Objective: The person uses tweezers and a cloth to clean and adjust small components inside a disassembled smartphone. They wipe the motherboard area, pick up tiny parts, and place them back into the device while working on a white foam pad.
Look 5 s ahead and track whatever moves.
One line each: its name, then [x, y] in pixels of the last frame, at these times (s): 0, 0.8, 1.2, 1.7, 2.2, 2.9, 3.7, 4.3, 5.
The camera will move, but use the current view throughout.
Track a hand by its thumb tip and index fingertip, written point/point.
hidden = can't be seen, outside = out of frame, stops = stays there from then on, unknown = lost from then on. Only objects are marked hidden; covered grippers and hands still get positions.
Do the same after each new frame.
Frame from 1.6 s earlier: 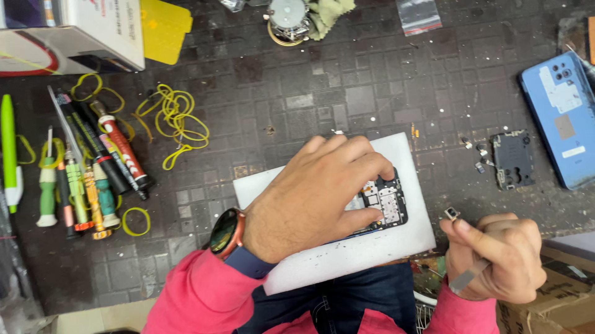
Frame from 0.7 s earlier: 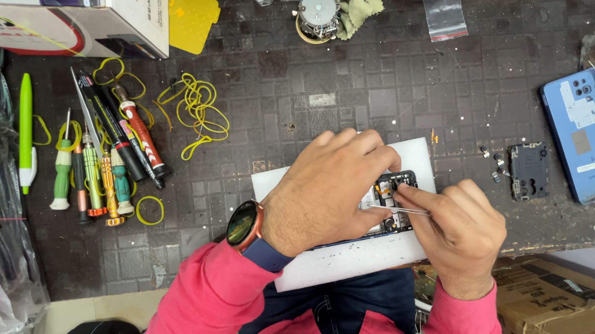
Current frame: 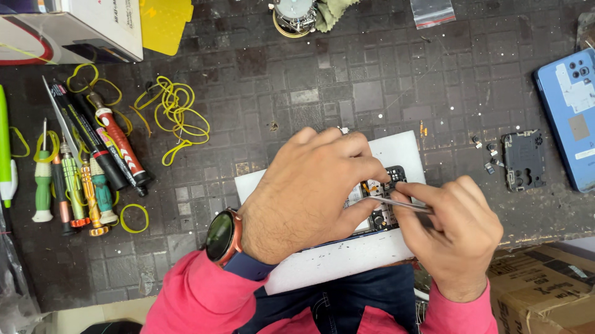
metal tweezers: [405, 205] [404, 176] [403, 176] [398, 180] [399, 179] [396, 185] [404, 180] [410, 171] [458, 171]
left hand: [372, 206]/[380, 185] [379, 204]/[377, 180] [374, 208]/[388, 186] [371, 200]/[378, 175] [370, 203]/[375, 169] [369, 204]/[373, 173] stops
right hand: [396, 193]/[404, 183] [393, 193]/[400, 166] [389, 192]/[399, 175] [389, 191]/[396, 174] [391, 184]/[395, 169] [392, 188]/[395, 170] [398, 182]/[403, 165] [394, 183]/[411, 166] [455, 183]/[436, 188]

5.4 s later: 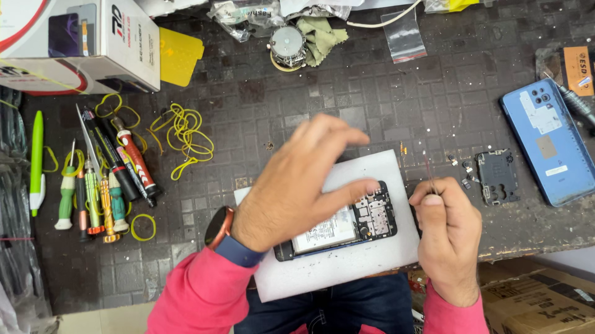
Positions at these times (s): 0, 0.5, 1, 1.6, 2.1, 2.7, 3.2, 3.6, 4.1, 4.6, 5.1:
metal tweezers: [432, 184] [421, 188] [443, 183] [489, 213] [489, 228] [469, 233] [450, 243] [420, 238] [481, 241] [484, 240] [464, 250]
green cleaning cloth: [322, 38] [327, 36] [362, 63] [363, 113] [385, 179] [385, 173] [396, 174] [413, 180] [410, 183] [405, 184] [426, 174]
left hand: [376, 188]/[361, 142] [332, 86]/[316, 55] [338, 78]/[343, 61] [347, 102]/[346, 78] [384, 186]/[407, 149] [386, 181]/[404, 148] [407, 189]/[402, 147] [407, 186]/[408, 174] [408, 188]/[416, 175] [412, 196]/[418, 180] [424, 204]/[427, 198]
right hand: [431, 194]/[416, 201] [422, 199]/[409, 204] [445, 197]/[420, 200] [452, 207]/[445, 199] [471, 227]/[481, 216] [444, 221]/[466, 214] [434, 221]/[450, 229] [410, 216]/[420, 228] [464, 239]/[481, 224] [464, 236]/[476, 224] [451, 242]/[475, 242]

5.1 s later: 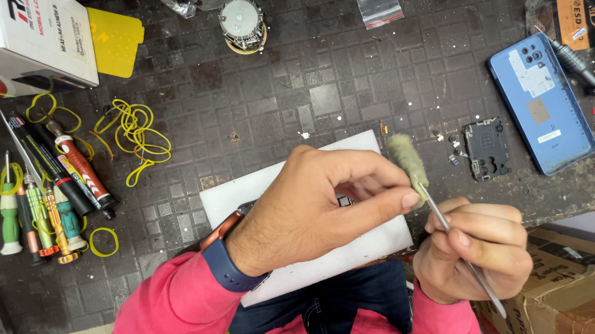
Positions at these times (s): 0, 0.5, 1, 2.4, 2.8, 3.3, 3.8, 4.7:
metal tweezers: [456, 241] [484, 271] [460, 265] [492, 222] [480, 190] [438, 165] stops
green cleaning cloth: [409, 165] [448, 200] [430, 211] [432, 204] [415, 185] [389, 174] stops
left hand: [409, 199]/[412, 189] [423, 228]/[425, 226] [408, 224]/[418, 207] [388, 208]/[402, 198] [380, 184]/[383, 178] [329, 185]/[324, 170] [336, 211]/[328, 171] [327, 243]/[331, 170]
right hand: [441, 234]/[467, 231] [455, 247]/[476, 228] [408, 244]/[459, 208] [409, 198]/[427, 181] [402, 184]/[407, 174] [376, 173]/[379, 161] stops

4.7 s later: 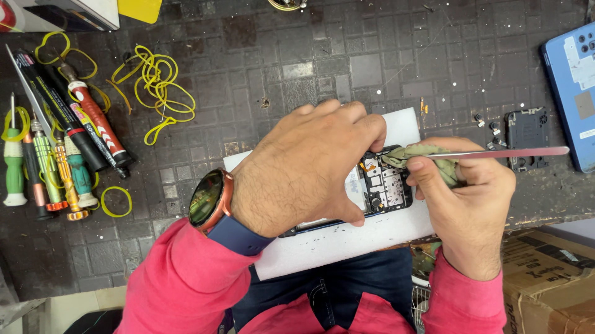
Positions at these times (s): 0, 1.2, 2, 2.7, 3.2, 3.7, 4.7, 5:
metal tweezers: [482, 154] [485, 152] [483, 153] [522, 141] [487, 151] [488, 153] [519, 166] hidden
green cleaning cloth: [424, 159] [427, 157] [424, 159] [453, 146] [430, 157] [431, 158] [457, 160] [573, 206]
right hand: [412, 158]/[418, 147] [413, 155]/[420, 146] [409, 156]/[416, 147] [448, 141]/[450, 139] [412, 156]/[421, 146] [413, 155]/[422, 145] [449, 157]/[461, 152] outside/[543, 215]

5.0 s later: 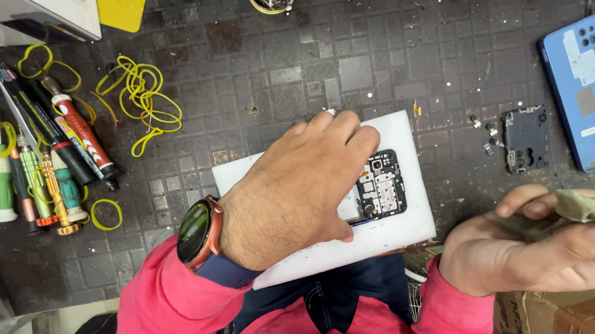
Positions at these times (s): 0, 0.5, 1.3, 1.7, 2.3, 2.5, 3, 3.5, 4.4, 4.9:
metal tweezers: hidden hidden [471, 167] [482, 167] [513, 166] [524, 167] [481, 240] [443, 307] [440, 313] hidden
green cleaning cloth: [569, 208] [558, 209] [415, 171] [420, 169] [440, 156] [446, 154] [562, 205] [391, 261] [387, 262] [275, 309]
opened smartphone: [353, 197] [353, 197] [353, 197] [353, 197] [353, 197] [353, 197] [353, 197] [345, 210] [342, 207] [339, 207]
left hand: [344, 235]/[364, 157] [342, 240]/[363, 165] [344, 238]/[362, 156] [343, 234]/[362, 161] [338, 231]/[354, 151] [332, 230]/[351, 158] [339, 230]/[355, 161] [351, 230]/[358, 170] [347, 242]/[362, 167] [333, 249]/[315, 174]
right hand: outside/[539, 217] outside/[550, 200] [400, 166]/[407, 155] [405, 163]/[412, 152] [435, 155]/[440, 151] [444, 153]/[447, 149] outside/[556, 199] [387, 268]/[403, 255] [387, 268]/[399, 255] [280, 309]/[291, 306]

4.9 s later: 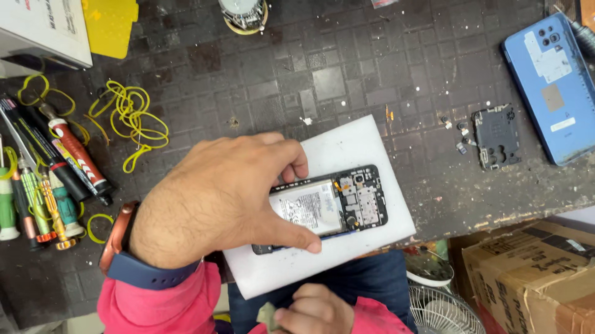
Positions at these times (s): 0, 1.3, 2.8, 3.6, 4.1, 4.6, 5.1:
metal tweezers: hidden [466, 204] [475, 137] [462, 142] [433, 191] [421, 197] [461, 220]
green cleaning cloth: [270, 317] [396, 186] [308, 59] [291, 80] stops
tiny black phone component: hidden hidden hidden hidden [424, 163] [404, 175] [426, 179]
left hand: [309, 249]/[292, 179] [310, 250]/[300, 179] [287, 66]/[269, 65] [304, 104]/[272, 55] [305, 114]/[274, 61] [306, 120]/[276, 64] [304, 122]/[277, 69]
right hand: [275, 317]/[285, 314] [394, 189]/[401, 180] [464, 141]/[470, 130] [454, 135]/[459, 133] [418, 164]/[428, 162] [402, 177]/[413, 173] [425, 175]/[431, 173]

